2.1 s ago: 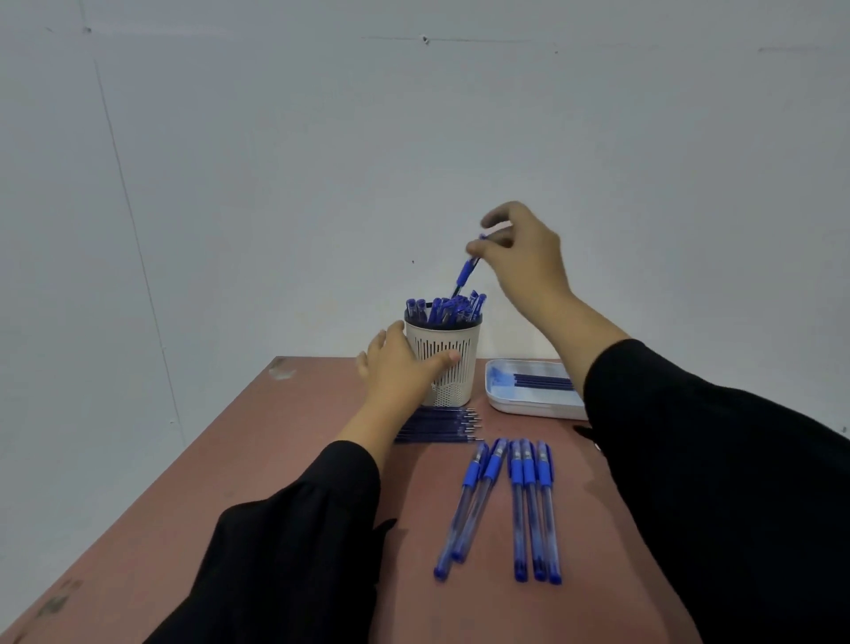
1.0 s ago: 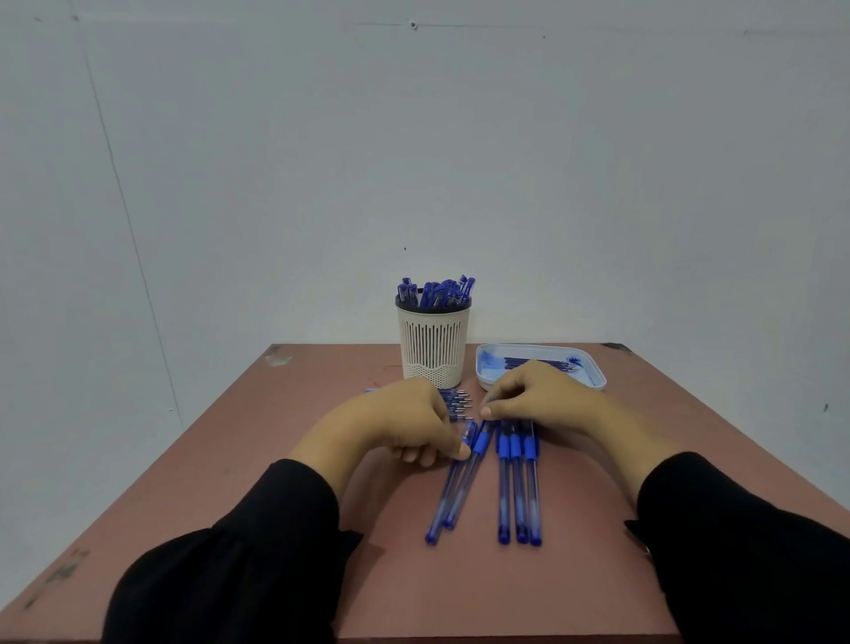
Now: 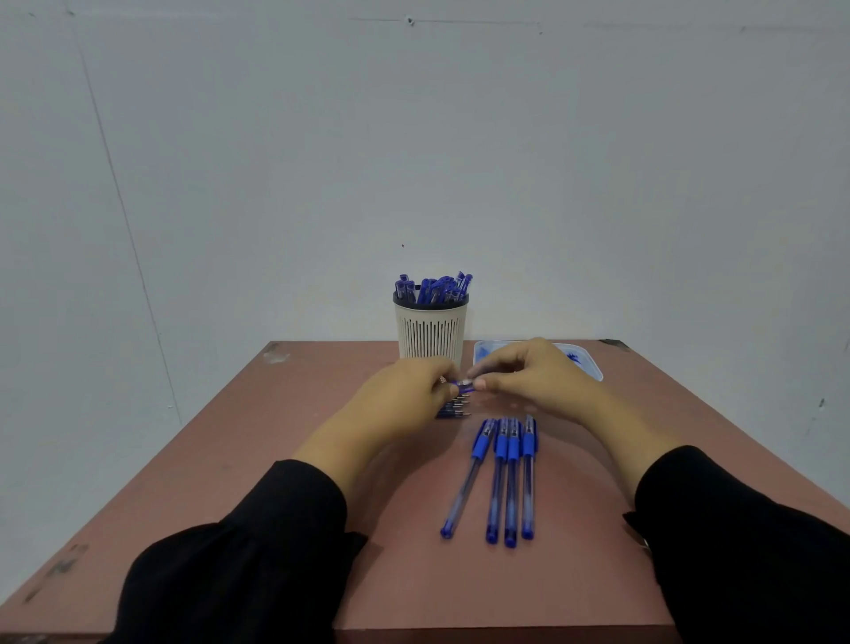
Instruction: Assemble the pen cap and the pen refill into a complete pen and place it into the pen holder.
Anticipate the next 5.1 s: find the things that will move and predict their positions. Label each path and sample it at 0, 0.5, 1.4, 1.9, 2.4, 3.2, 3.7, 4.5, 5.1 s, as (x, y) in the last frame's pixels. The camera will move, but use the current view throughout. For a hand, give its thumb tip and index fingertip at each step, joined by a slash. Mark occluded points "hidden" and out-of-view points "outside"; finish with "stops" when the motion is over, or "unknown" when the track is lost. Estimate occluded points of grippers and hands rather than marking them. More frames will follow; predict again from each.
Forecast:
blue gel pen: (422, 396) (413, 382) (420, 372) (418, 372) (416, 371) (411, 370) (396, 369) (395, 368) (339, 354)
blue pen cap: (467, 386) (483, 375) (496, 398) stops
thin blue pen refill: hidden hidden hidden hidden hidden (463, 366) (451, 360) (462, 369) (416, 388)
small silver pen tip cone: hidden hidden (474, 373) (474, 368) (471, 366) (485, 366) (503, 405) stops
left hand: (455, 381)/(457, 386) (477, 368)/(475, 360) (456, 371)/(462, 366) (458, 361)/(457, 365) (458, 359)/(457, 365) (451, 358)/(448, 366) (439, 351)/(434, 362) (431, 364)/(441, 362) (372, 340)/(381, 341)
right hand: (476, 382)/(464, 376) (482, 376)/(475, 367) (477, 350)/(475, 377) (471, 352)/(466, 377) (471, 357)/(467, 357) (486, 368)/(485, 359) (506, 403)/(496, 397) (483, 367)/(472, 367) (450, 381)/(442, 379)

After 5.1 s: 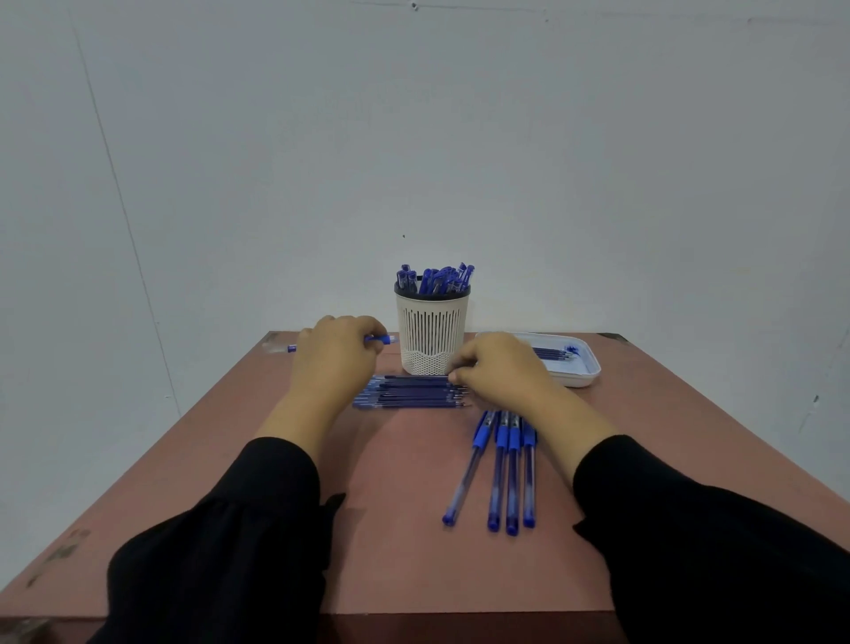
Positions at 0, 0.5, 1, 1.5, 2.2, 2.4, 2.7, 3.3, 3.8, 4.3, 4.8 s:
blue gel pen: (340, 344) (343, 346) (388, 355) (387, 354) (387, 355) (385, 355) (382, 355) (384, 356) (385, 357) (397, 357) (394, 356)
thin blue pen refill: hidden hidden hidden hidden (516, 353) (514, 335) (491, 340) (485, 348) (485, 348) (465, 352) (469, 352)
left hand: (373, 330)/(383, 331) (374, 334)/(385, 333) (421, 352)/(431, 347) (421, 350)/(431, 344) (421, 352)/(431, 345) (420, 350)/(430, 343) (418, 348)/(427, 340) (423, 348)/(429, 345) (422, 344)/(427, 339) (436, 352)/(443, 348) (430, 349)/(439, 345)
right hand: (451, 372)/(443, 370) (450, 372)/(442, 370) (523, 359)/(520, 353) (523, 362)/(520, 359) (531, 357)/(526, 357) (532, 331)/(524, 335) (506, 337)/(489, 334) (501, 345)/(482, 343) (504, 345)/(484, 343) (473, 347)/(456, 337) (476, 354)/(480, 354)

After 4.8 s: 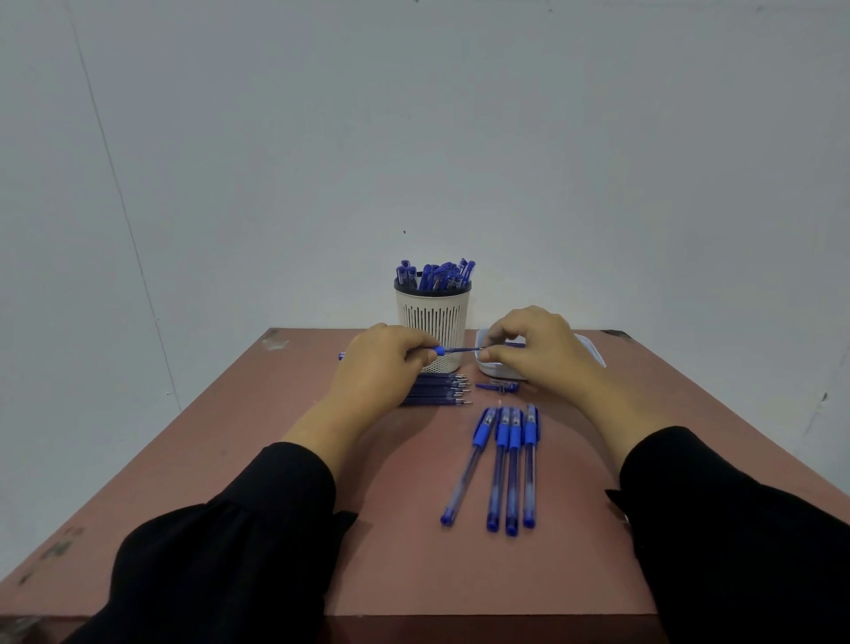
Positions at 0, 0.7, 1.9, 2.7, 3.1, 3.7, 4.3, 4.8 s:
blue gel pen: (393, 353) (393, 352) (406, 351) (402, 353) (397, 354) (401, 359) (405, 352) (413, 334)
blue pen cap: (498, 386) (498, 386) (498, 386) (498, 387) (479, 369) (480, 357) (464, 348) (469, 322)
thin blue pen refill: (469, 349) (450, 349) hidden hidden hidden hidden hidden hidden
small silver pen tip cone: (501, 394) hidden (463, 348) (459, 351) (453, 352) (457, 360) hidden hidden
left hand: (429, 346)/(439, 342) (427, 344)/(436, 341) (442, 343)/(451, 338) (434, 344)/(443, 341) (430, 345)/(436, 343) (433, 355)/(442, 350) (437, 337)/(446, 338) (441, 315)/(447, 317)
right hand: (476, 351)/(480, 351) (482, 350)/(482, 351) (460, 331)/(456, 357) (495, 374)/(497, 379) (484, 365)/(486, 363) (474, 356)/(469, 351) (462, 347)/(457, 345) (461, 328)/(454, 321)

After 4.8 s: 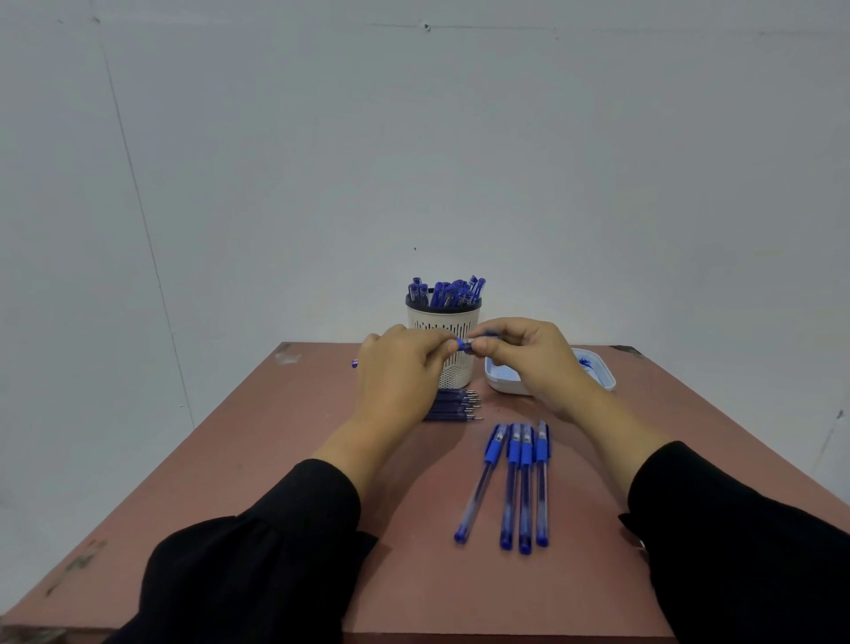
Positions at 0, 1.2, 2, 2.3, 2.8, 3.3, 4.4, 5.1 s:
blue gel pen: (425, 351) (456, 286) hidden hidden hidden hidden hidden hidden
blue gel pen: (481, 483) (481, 483) (467, 481) (456, 470) (429, 390) (425, 384) (437, 377) (437, 377)
blue pen cap: (498, 434) (498, 434) (495, 434) (497, 432) (490, 385) (500, 379) (515, 398) (515, 398)
left hand: (453, 332)/(458, 334) (450, 333)/(402, 291) (491, 444)/(474, 448) (486, 447)/(470, 445) (483, 379)/(480, 391) (491, 370)/(486, 375) (474, 368)/(483, 367) (472, 365)/(480, 366)
right hand: (472, 345)/(465, 338) (460, 259)/(460, 275) (498, 406)/(503, 418) (497, 415)/(486, 416) (493, 377)/(483, 377) (503, 376)/(494, 372) (487, 382)/(486, 369) (489, 369)/(487, 364)

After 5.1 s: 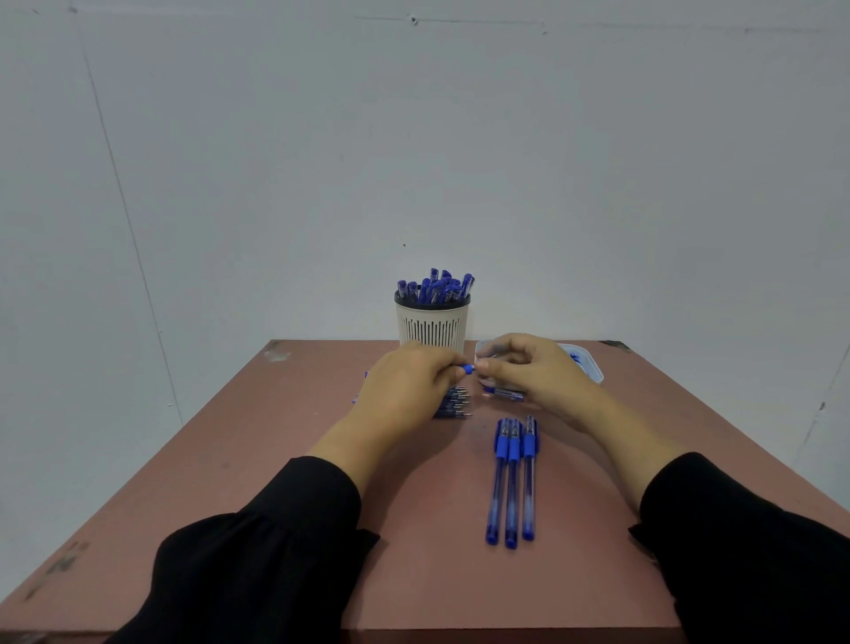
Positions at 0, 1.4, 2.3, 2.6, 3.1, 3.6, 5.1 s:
blue gel pen: (425, 373) (415, 371) (330, 347) (336, 350) (340, 352) (371, 359) (383, 359)
thin blue pen refill: hidden (474, 369) (448, 362) (419, 387) (419, 387) hidden hidden
small silver pen tip cone: (481, 368) hidden (512, 406) stops
left hand: (460, 362)/(468, 362) (443, 364)/(457, 358) (352, 333)/(370, 330) (359, 336)/(376, 332) (365, 337)/(382, 333) (396, 349)/(413, 346) (413, 345)/(423, 346)
right hand: (477, 365)/(476, 359) (487, 365)/(480, 357) (504, 359)/(499, 363) (470, 380)/(465, 379) (470, 382)/(462, 382) (539, 357)/(537, 352) (502, 354)/(492, 357)

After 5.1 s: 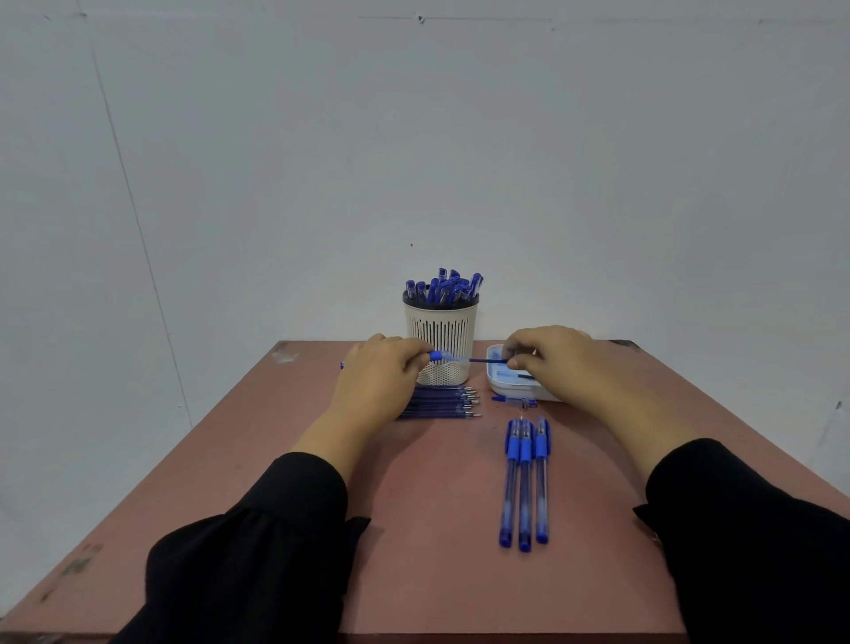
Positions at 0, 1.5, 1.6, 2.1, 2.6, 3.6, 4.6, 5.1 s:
blue gel pen: (392, 360) (392, 360) (389, 358) (391, 357) (395, 360) (411, 362) (422, 364) (423, 362)
thin blue pen refill: (489, 360) (485, 354) (493, 352) (493, 356) (492, 358) (470, 359) hidden hidden
small silver pen tip cone: (522, 408) (522, 408) (522, 408) (522, 408) (522, 408) (523, 402) (481, 361) (478, 361)
left hand: (422, 345)/(432, 347) (423, 351)/(436, 345) (421, 346)/(433, 341) (424, 344)/(432, 340) (430, 348)/(438, 347) (444, 349)/(449, 351) (455, 352)/(462, 355) (456, 351)/(463, 353)
right hand: (512, 354)/(502, 357) (509, 348)/(497, 351) (519, 346)/(506, 349) (519, 349)/(507, 351) (515, 347)/(502, 353) (522, 389)/(514, 386) (481, 341)/(479, 378) (477, 350)/(476, 361)

